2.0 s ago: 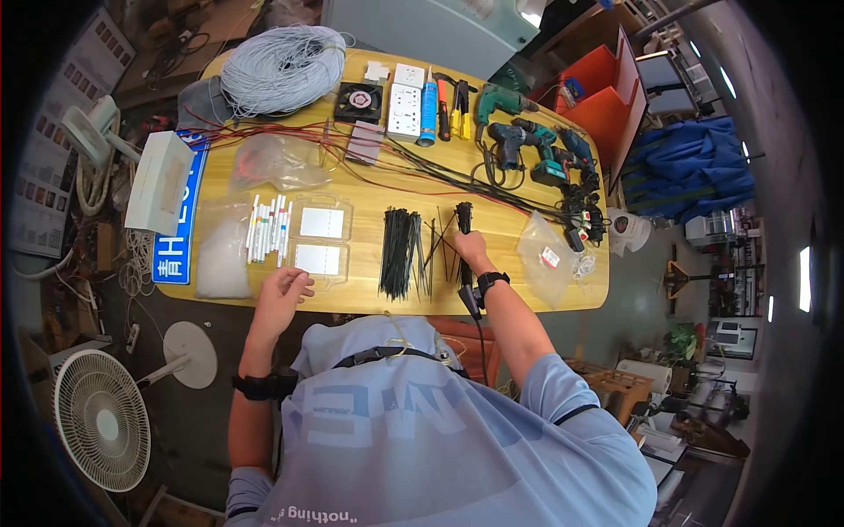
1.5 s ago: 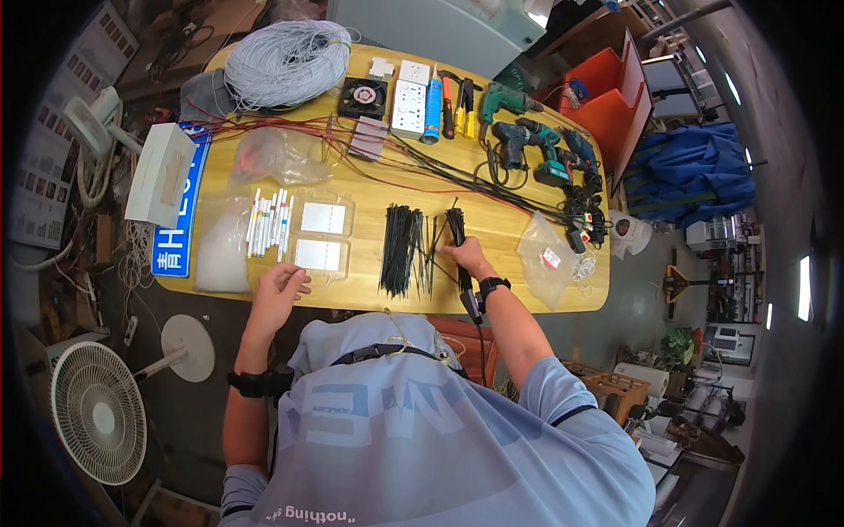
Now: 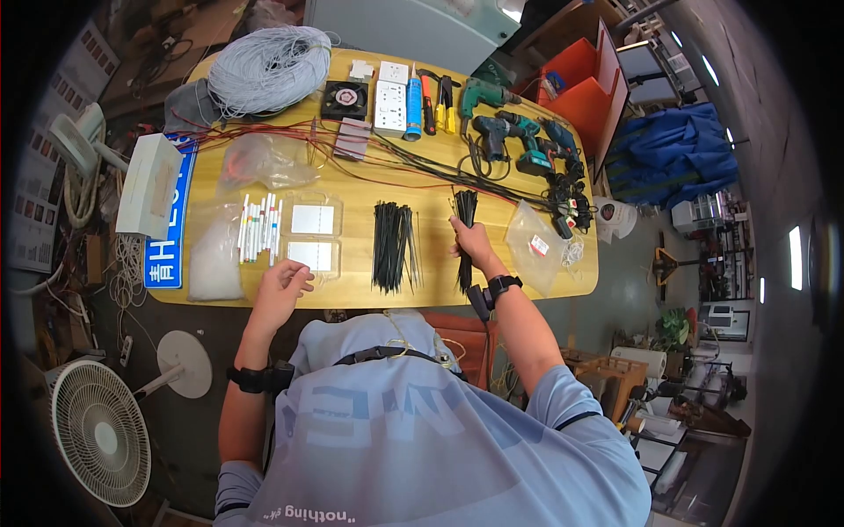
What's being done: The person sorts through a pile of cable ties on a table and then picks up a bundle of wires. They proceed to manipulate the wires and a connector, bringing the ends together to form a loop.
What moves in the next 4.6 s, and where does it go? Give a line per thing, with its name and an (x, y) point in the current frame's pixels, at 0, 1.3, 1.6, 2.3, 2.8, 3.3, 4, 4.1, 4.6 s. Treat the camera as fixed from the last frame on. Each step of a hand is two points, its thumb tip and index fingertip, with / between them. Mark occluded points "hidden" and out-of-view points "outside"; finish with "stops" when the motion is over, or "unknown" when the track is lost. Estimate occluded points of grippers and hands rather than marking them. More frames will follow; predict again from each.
bunch of black cable ties: (466, 237) (406, 235) (398, 241) (405, 239) (406, 242) (408, 233) (411, 236) (408, 236) (398, 235)
left hand: (304, 270)/(308, 272) (344, 259)/(340, 261) (384, 232)/(362, 219) (407, 242)/(403, 238) (400, 243)/(377, 235) (404, 247)/(406, 242) (378, 241)/(369, 233) (394, 237)/(384, 229) (392, 242)/(390, 235)
right hand: (452, 215)/(455, 234) (437, 225)/(432, 210) (427, 244)/(425, 246) (415, 240)/(417, 241) (427, 245)/(432, 241) (409, 242)/(409, 239) (433, 237)/(438, 237) (424, 240)/(428, 241) (413, 229)/(418, 235)

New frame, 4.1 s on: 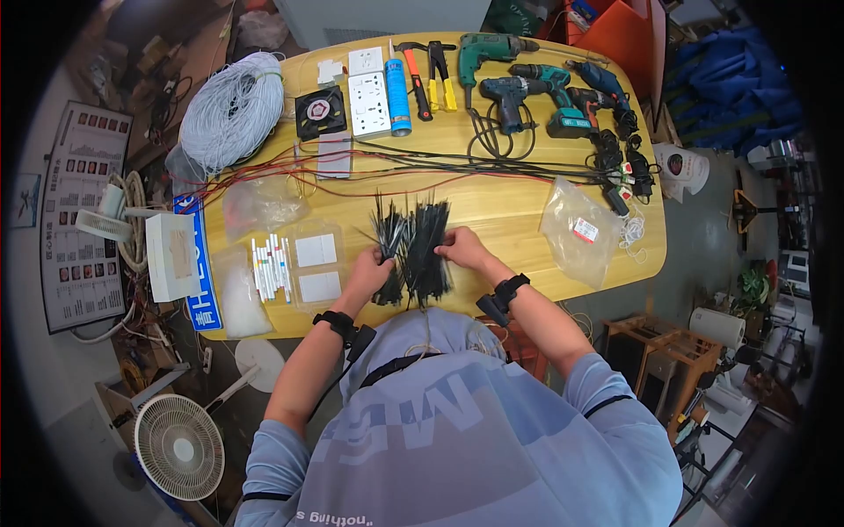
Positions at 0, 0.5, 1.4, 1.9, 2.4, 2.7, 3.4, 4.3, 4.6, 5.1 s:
left hand: (395, 260)/(387, 249) (397, 262)/(396, 253) (395, 260)/(393, 249) (388, 259)/(373, 242) (379, 261)/(367, 250) (409, 261)/(404, 244) (397, 261)/(392, 244) (287, 332)/(295, 328) (265, 354)/(271, 349) (270, 364)/(277, 361)
right hand: (437, 250)/(443, 248) (416, 246)/(423, 252) (414, 252)/(417, 250) (433, 245)/(440, 248) (437, 244)/(446, 240) (417, 257)/(416, 253) (424, 251)/(426, 248) (408, 263)/(430, 244) (414, 260)/(425, 257) (424, 269)/(432, 266)

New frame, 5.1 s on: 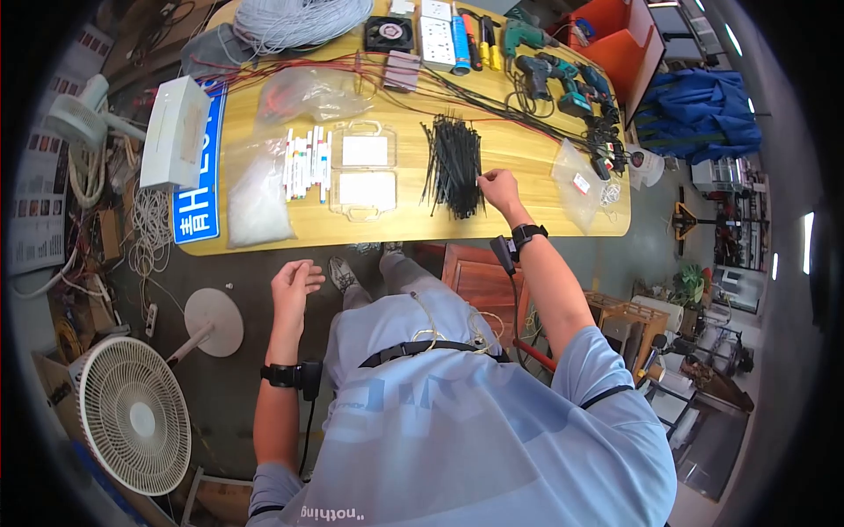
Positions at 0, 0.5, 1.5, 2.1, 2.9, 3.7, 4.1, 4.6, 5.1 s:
red and black wire with connector: (485, 104) (485, 104) (485, 104) (536, 120) (563, 61) (454, 103) (451, 88) (427, 107) (397, 115)
left hand: (305, 264)/(312, 262) (336, 205)/(340, 208) (347, 191)/(351, 195) (361, 160)/(363, 166) (562, 89)/(549, 95) (68, 161)/(71, 187) (102, 53)/(101, 69) (496, 116)/(488, 66) (352, 135)/(367, 108)
right hand: (479, 178)/(482, 179) (503, 161)/(507, 162) (569, 143)/(570, 139) (610, 132)/(610, 134) (700, 81)/(703, 71) (673, 128)/(673, 142) (692, 91)/(692, 89) (538, 92)/(536, 98) (524, 116)/(516, 136)

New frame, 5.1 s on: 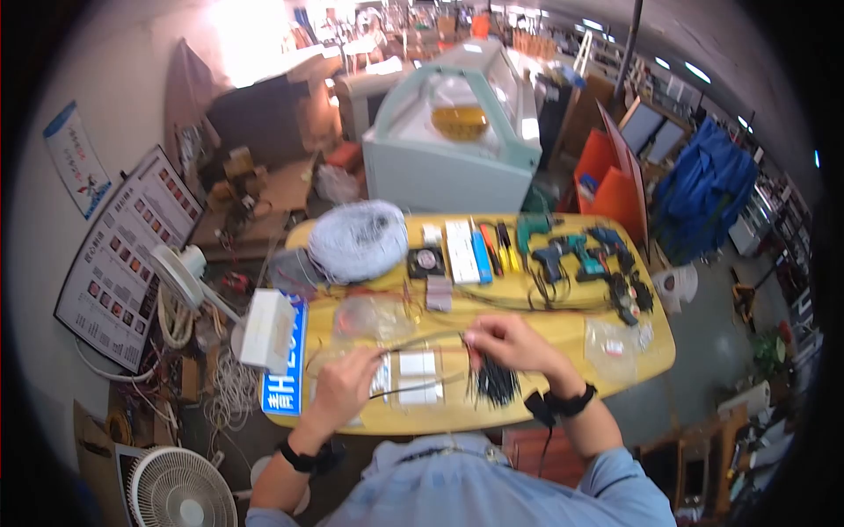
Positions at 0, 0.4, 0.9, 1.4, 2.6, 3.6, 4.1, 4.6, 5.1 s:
red and black wire with connector: (422, 340) (428, 324) (433, 331) (412, 340) (406, 338) (390, 349) (390, 354) (401, 352) (407, 352)
left hand: (377, 363)/(383, 350) (394, 346)/(400, 351) (402, 349)/(400, 361) (377, 337)/(377, 349) (353, 347)/(357, 354) (322, 364)/(323, 364) (321, 362)/(324, 365) (324, 357)/(329, 364) (339, 351)/(342, 359)
right hand: (469, 338)/(472, 350) (469, 320)/(467, 312) (476, 323)/(475, 308) (432, 367)/(421, 344) (429, 370)/(428, 346) (445, 372)/(441, 370) (446, 377)/(439, 386) (461, 380)/(435, 360) (474, 382)/(455, 374)

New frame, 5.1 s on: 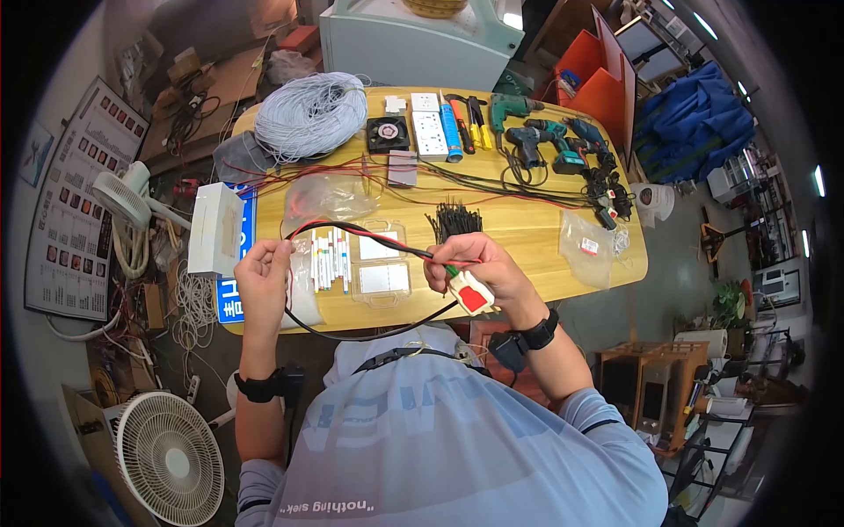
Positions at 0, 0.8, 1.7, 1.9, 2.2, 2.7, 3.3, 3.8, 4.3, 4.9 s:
red and black wire with connector: (368, 235) (357, 247) (422, 184) (412, 180) (367, 179) (355, 180) (366, 190) (372, 196) (379, 200) (351, 147)
left hand: (284, 240)/(289, 249) (265, 241)/(272, 253) (257, 247)/(252, 246) (252, 252)/(250, 251) (224, 237)/(246, 238) (179, 265)/(230, 260) (341, 255)/(349, 238) (316, 273)/(324, 247) (260, 247)/(265, 247) (322, 229)/(324, 211)
right hand: (457, 272)/(432, 262) (440, 267)/(411, 262) (501, 159)/(496, 176) (500, 156)/(495, 175) (463, 154)/(465, 180) (441, 164)/(433, 183) (447, 171)/(432, 199) (482, 151)/(469, 169) (476, 192)/(471, 211) (472, 182)/(437, 221)

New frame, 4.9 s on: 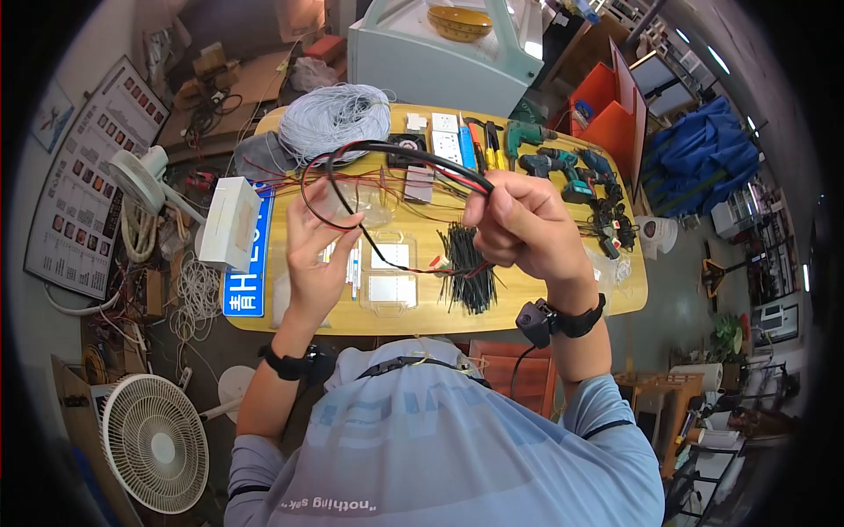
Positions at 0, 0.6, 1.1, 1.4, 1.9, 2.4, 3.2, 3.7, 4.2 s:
red and black wire with connector: (396, 150) (416, 244) (425, 217) (426, 185) (420, 184) (406, 209) (388, 244) (389, 241) (388, 275)
left hand: (353, 225)/(358, 208) (361, 272)/(389, 259) (318, 267)/(319, 257) (360, 286)/(367, 281) (379, 246)/(374, 233) (337, 235)/(331, 200) (351, 280)/(367, 292) (322, 248)/(341, 235) (350, 275)/(366, 291)
right hand: (503, 189)/(470, 221) (462, 236)/(448, 228) (494, 200)/(484, 219) (480, 181)/(464, 202) (498, 190)/(472, 212) (500, 217)/(485, 218) (419, 232)/(408, 256) (425, 232)/(414, 257) (424, 263)/(415, 263)

